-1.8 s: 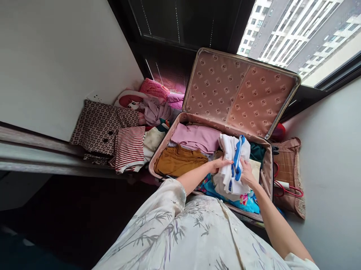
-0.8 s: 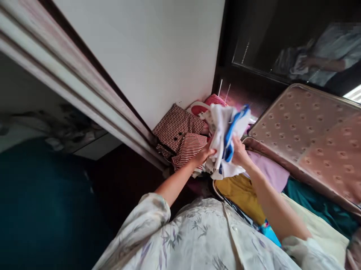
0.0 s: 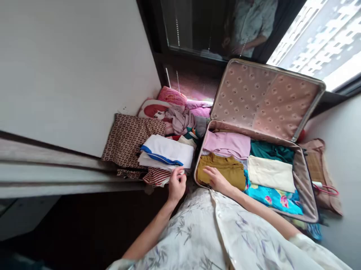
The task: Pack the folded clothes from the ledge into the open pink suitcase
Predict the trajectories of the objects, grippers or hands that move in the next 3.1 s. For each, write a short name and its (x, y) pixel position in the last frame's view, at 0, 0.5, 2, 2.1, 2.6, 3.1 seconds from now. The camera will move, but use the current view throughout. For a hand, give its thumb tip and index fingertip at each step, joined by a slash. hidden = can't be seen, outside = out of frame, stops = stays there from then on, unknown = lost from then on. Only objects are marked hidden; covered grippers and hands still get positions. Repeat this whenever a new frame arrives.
mustard folded garment: (223, 170) (222, 170) (234, 141) stops
cream folded garment: (271, 173) (271, 173) (269, 172) (268, 171) (263, 169) (258, 143)
left hand: (183, 175)/(183, 169) (218, 175)/(221, 164) (226, 170)/(228, 164) (230, 172)/(232, 167) (260, 167)/(263, 174) (248, 143)/(246, 137)
right hand: (211, 182)/(200, 171) (245, 188)/(242, 180) (270, 188)/(264, 174) (270, 185)/(264, 173) (273, 180)/(267, 173) (276, 166)/(270, 154)

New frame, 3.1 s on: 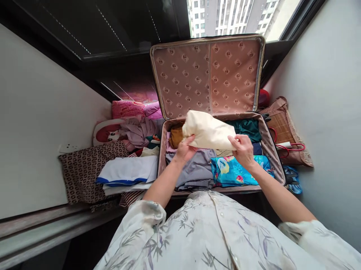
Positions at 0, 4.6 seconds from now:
blue floral garment: (240, 171) (244, 177)
right hand: (233, 148)/(225, 137) (204, 161)/(205, 155)

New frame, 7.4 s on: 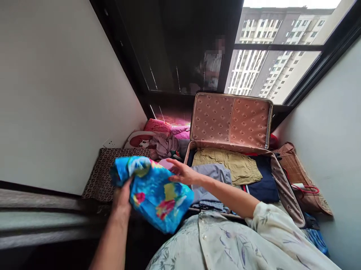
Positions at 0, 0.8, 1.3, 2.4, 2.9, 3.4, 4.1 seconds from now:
grey folded garment: (213, 182) (209, 182) (210, 185) (223, 164) (228, 166) (216, 164) (227, 170)
khaki shorts: (228, 164) (228, 164) (228, 164) (228, 164) (248, 162) (237, 160) (240, 163)
dark drawstring garment: (191, 157) (191, 157) (191, 157) (191, 157) (191, 157) (224, 184) (206, 162)
right hand: (170, 181)/(166, 163) (222, 178)/(228, 168) (217, 196)/(211, 188) (229, 178)/(228, 171) (230, 177)/(229, 173) (231, 177)/(231, 170) (240, 200)/(237, 194)

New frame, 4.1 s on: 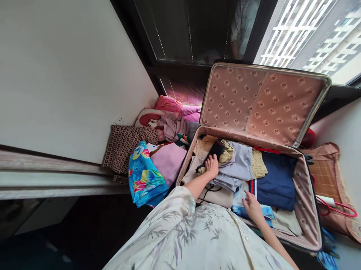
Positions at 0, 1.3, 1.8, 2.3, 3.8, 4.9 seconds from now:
grey folded garment: (236, 165) (166, 129) (163, 132) stops
khaki shorts: (254, 162) (189, 132) (189, 133) (189, 133) hidden hidden
dark drawstring garment: (213, 154) (160, 145) (164, 147) stops
beige folded garment: (209, 187) (209, 187) (211, 175) (210, 170) (264, 171) (277, 157)
navy garment with red and white stripes: (275, 181) (275, 181) (275, 181) (275, 181) (275, 181) (277, 165)
left hand: (217, 164)/(216, 154) (147, 129)/(140, 126) (202, 197)/(208, 190) (203, 192)/(207, 182) (250, 189)/(255, 181) (266, 167)/(269, 164)
right hand: (244, 199)/(242, 191) (247, 201)/(245, 196) (220, 201)/(216, 191) (219, 186)/(217, 186) (280, 202)/(271, 185) (301, 168)/(297, 162)

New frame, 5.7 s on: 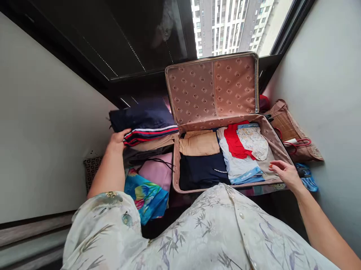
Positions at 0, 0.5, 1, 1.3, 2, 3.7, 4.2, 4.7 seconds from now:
small red garment: (235, 143) (235, 143) (234, 138) (236, 140) (249, 136) (275, 159) (295, 176) (327, 203)
light blue folded garment: (240, 165) (240, 165) (240, 165) (240, 165) (240, 165) (251, 151) (282, 166) (360, 211)
right hand: (269, 165)/(269, 164) (251, 169)/(252, 167) (234, 148)/(242, 140) (230, 138)/(241, 132) (250, 129)/(249, 127) (255, 149)/(252, 148) (293, 160)/(281, 156) unknown

